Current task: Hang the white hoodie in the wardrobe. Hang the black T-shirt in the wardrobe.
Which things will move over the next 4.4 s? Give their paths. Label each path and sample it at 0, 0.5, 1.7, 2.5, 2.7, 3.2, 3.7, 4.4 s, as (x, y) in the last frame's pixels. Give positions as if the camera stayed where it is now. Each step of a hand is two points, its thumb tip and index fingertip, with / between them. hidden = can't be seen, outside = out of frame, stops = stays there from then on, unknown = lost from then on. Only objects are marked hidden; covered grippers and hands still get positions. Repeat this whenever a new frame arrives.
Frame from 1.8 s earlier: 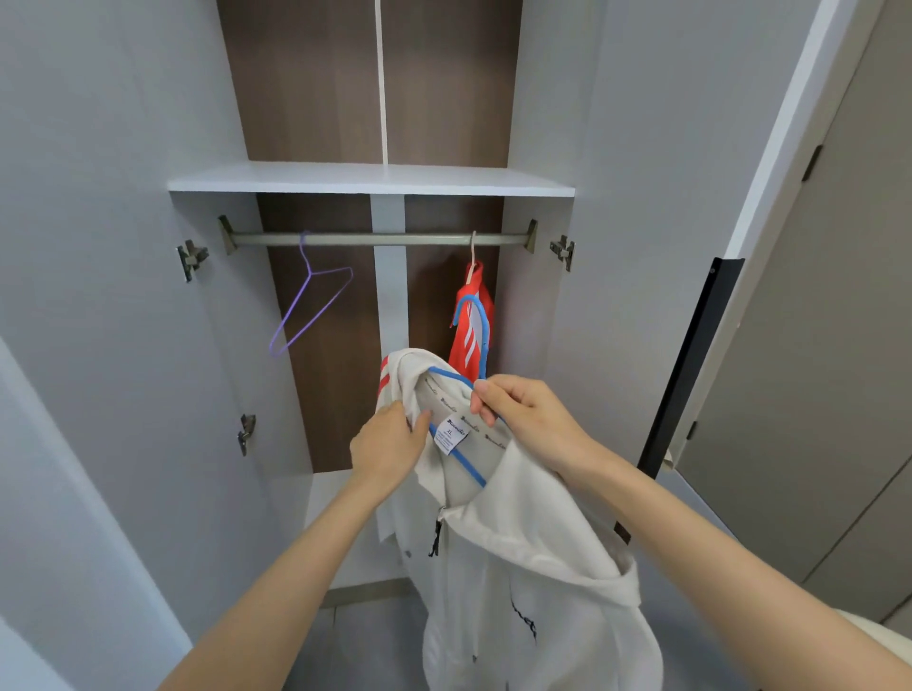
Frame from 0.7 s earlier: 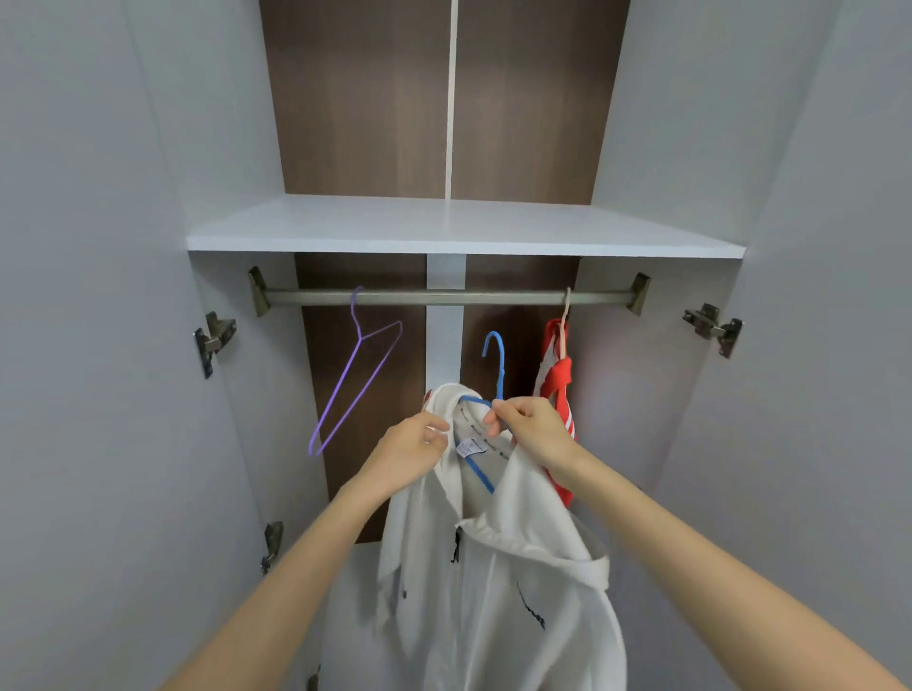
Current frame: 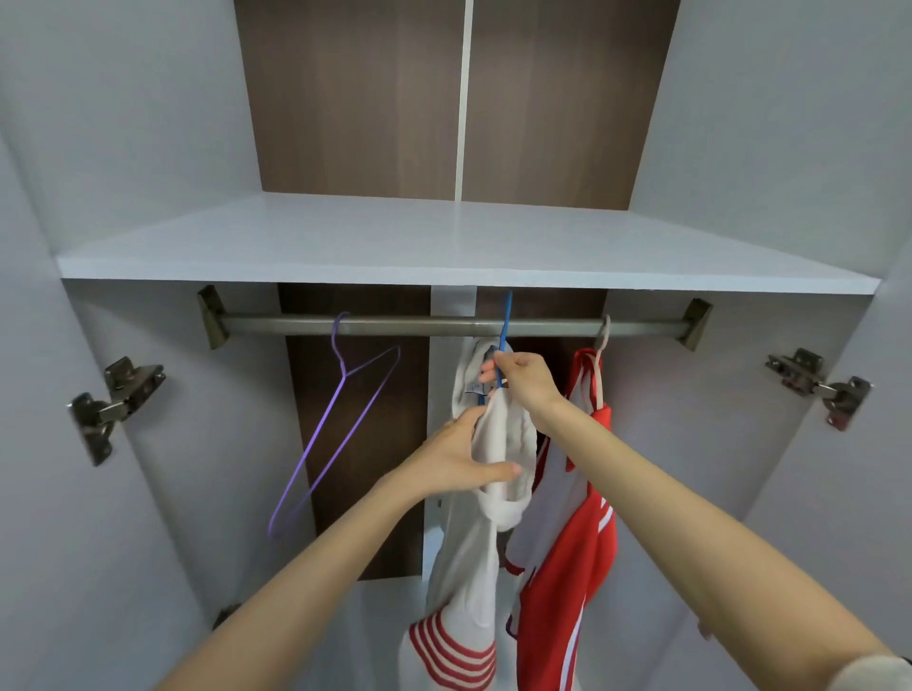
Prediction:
white hoodie with red stripes: (473, 541) (500, 485) (503, 518) outside stops
blue hanger: (503, 349) (506, 355) (504, 373) (500, 366) stops
left hand: (524, 467)/(497, 405) (523, 435)/(511, 397) (481, 425)/(481, 406) outside outside unknown
right hand: (498, 354)/(481, 371) (505, 353)/(494, 367) (522, 388)/(512, 391) outside outside unknown

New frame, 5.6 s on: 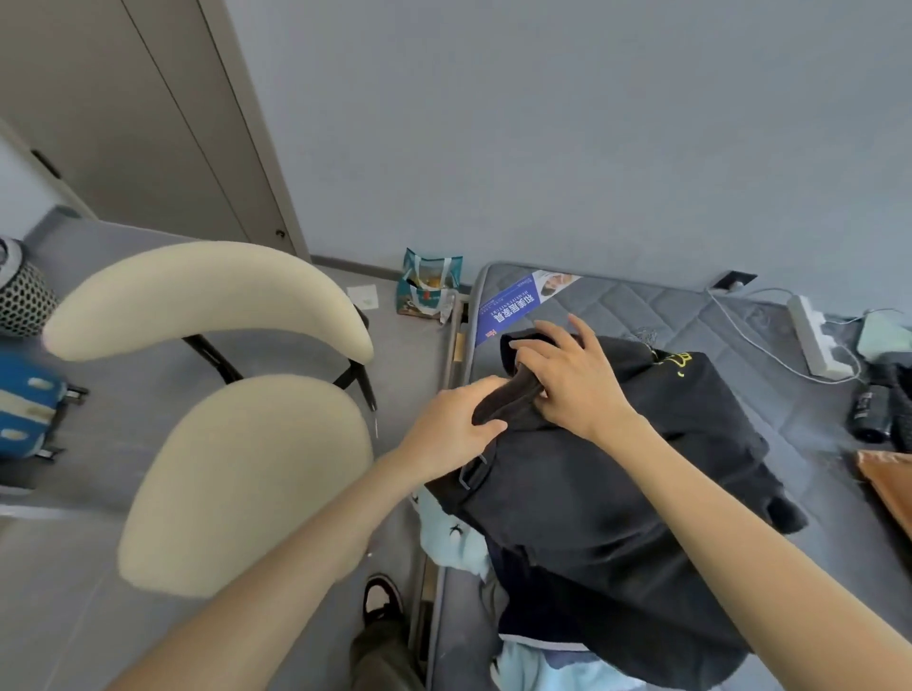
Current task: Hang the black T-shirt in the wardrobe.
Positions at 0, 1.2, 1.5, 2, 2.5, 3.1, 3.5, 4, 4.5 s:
right hand: (543, 398)/(527, 369) outside outside outside outside unknown

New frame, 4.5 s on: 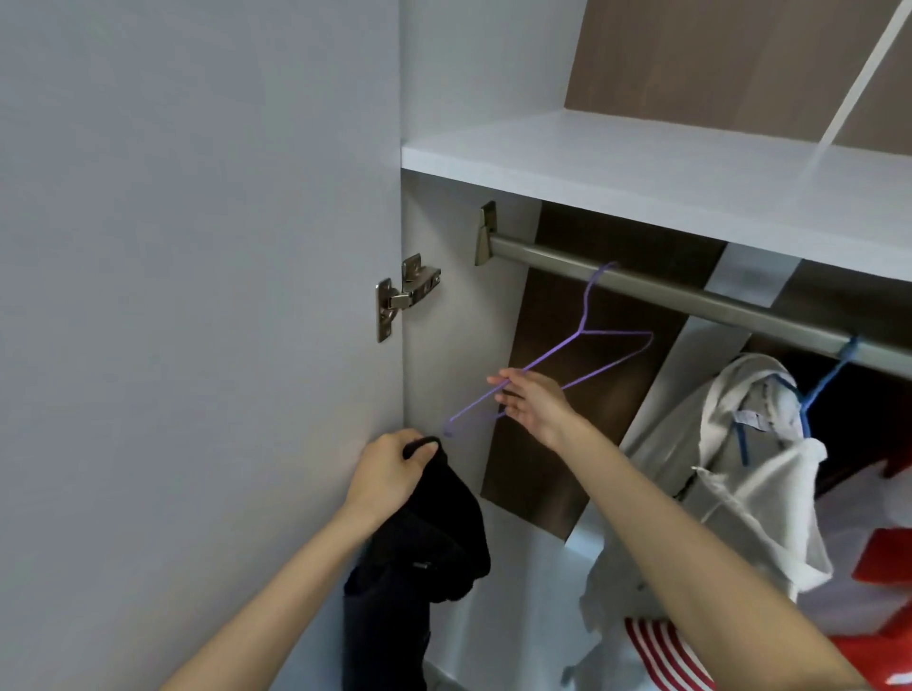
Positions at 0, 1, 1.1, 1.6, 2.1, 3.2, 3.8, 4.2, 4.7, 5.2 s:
black garment with yellow print: (413, 556) (476, 496) (476, 499) (476, 500) (434, 571) outside outside outside outside hidden
purple hanger: (573, 349) (605, 360) (603, 358) (590, 363) (572, 386) outside outside outside outside outside
left hand: (433, 442)/(431, 454) (496, 375)/(502, 384) (495, 388)/(502, 394) (474, 419)/(503, 384) (454, 432)/(455, 421) outside unknown
right hand: (506, 375)/(501, 375) (527, 381)/(514, 385) (524, 384)/(511, 387) (517, 382)/(504, 388) (494, 414)/(482, 425) outside outside outside outside outside

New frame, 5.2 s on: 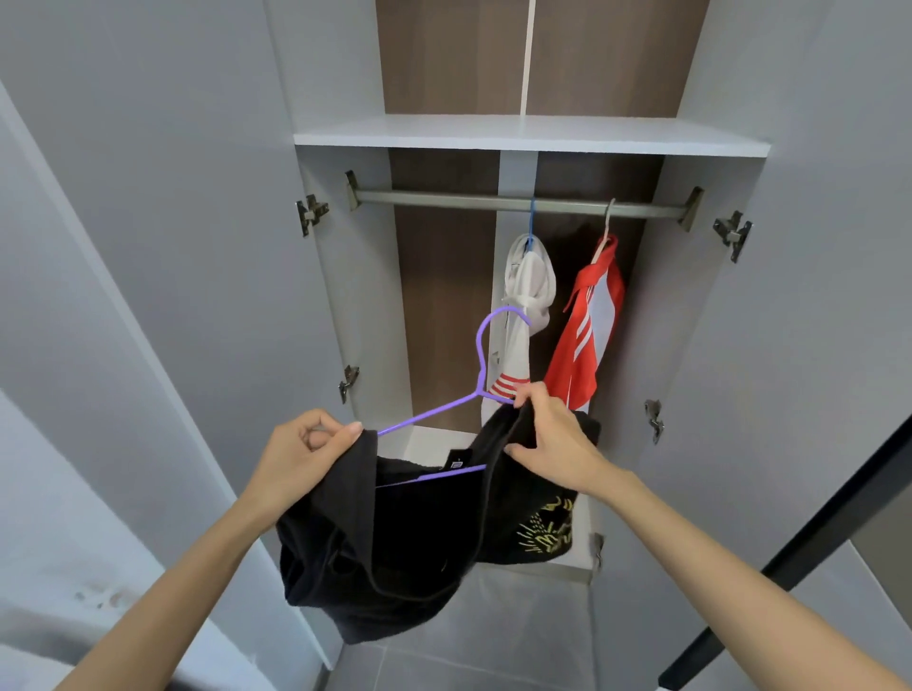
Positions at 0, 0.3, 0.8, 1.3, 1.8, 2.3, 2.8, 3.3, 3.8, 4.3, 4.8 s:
black garment with yellow print: (428, 527) (447, 556) (470, 550) (466, 520) (491, 519) (475, 513) (468, 525) (415, 502) (392, 450) (397, 383) (403, 373)
purple hanger: (470, 420) (493, 441) (497, 429) (496, 412) (492, 394) (472, 419) (459, 393) (408, 383) (389, 333) (405, 274) (406, 255)
left hand: (360, 425)/(345, 448) (371, 419)/(360, 443) (351, 411)/(335, 444) (334, 414)/(334, 396) (355, 392)/(324, 356) (365, 360)/(377, 360) (365, 387)/(371, 360) (335, 379)/(324, 406) (339, 335)/(343, 357) (380, 281)/(387, 286) (396, 259)/(403, 265)
right hand: (507, 445)/(513, 410) (482, 396)/(477, 430) (482, 369)/(474, 405) (478, 348)/(468, 385) (469, 330)/(462, 362) (436, 365)/(437, 398) (425, 332)/(422, 366) (376, 329)/(378, 358) (368, 289)/(370, 311) (394, 239)/(398, 258) (401, 224)/(396, 238)

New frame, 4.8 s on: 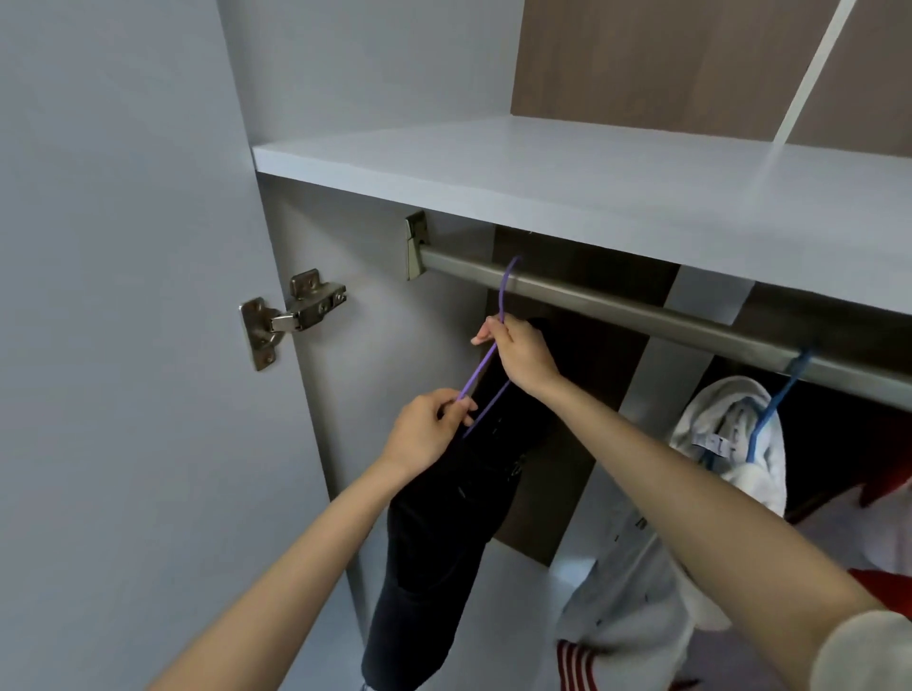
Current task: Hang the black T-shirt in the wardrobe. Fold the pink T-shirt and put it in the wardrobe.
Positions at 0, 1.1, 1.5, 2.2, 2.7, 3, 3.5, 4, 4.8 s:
black garment with yellow print: (449, 513) (456, 501) (459, 501) (457, 490) (457, 490) (457, 490) hidden hidden hidden
purple hanger: (492, 359) (490, 372) (491, 370) (476, 400) (476, 400) (476, 400) hidden hidden hidden
left hand: (465, 399)/(476, 410) (453, 424)/(452, 403) (430, 444)/(446, 407) outside unknown
right hand: (492, 322)/(478, 343) (501, 356)/(501, 338) (526, 460)/(523, 432) outside unknown

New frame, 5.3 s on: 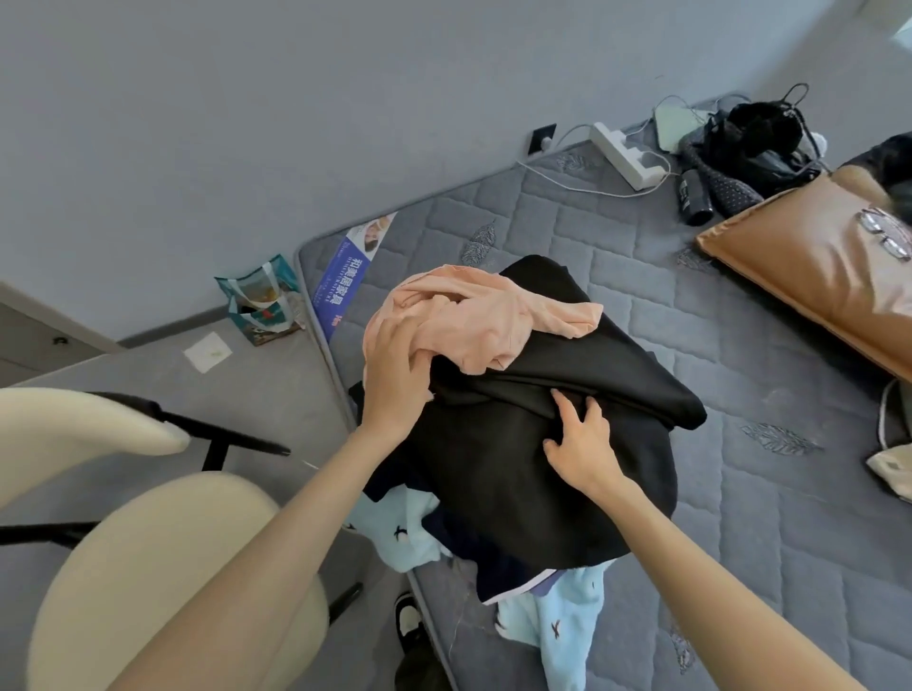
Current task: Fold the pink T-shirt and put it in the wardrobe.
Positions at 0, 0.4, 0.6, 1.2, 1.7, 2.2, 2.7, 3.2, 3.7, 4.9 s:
pink T-shirt: (463, 316) (328, 447) (150, 588) hidden hidden hidden hidden hidden hidden hidden
left hand: (425, 334)/(426, 310) (263, 432)/(280, 419) (20, 563)/(24, 546) unknown
right hand: (548, 434)/(556, 387) (371, 444)/(391, 359) (209, 499)/(189, 443) unknown

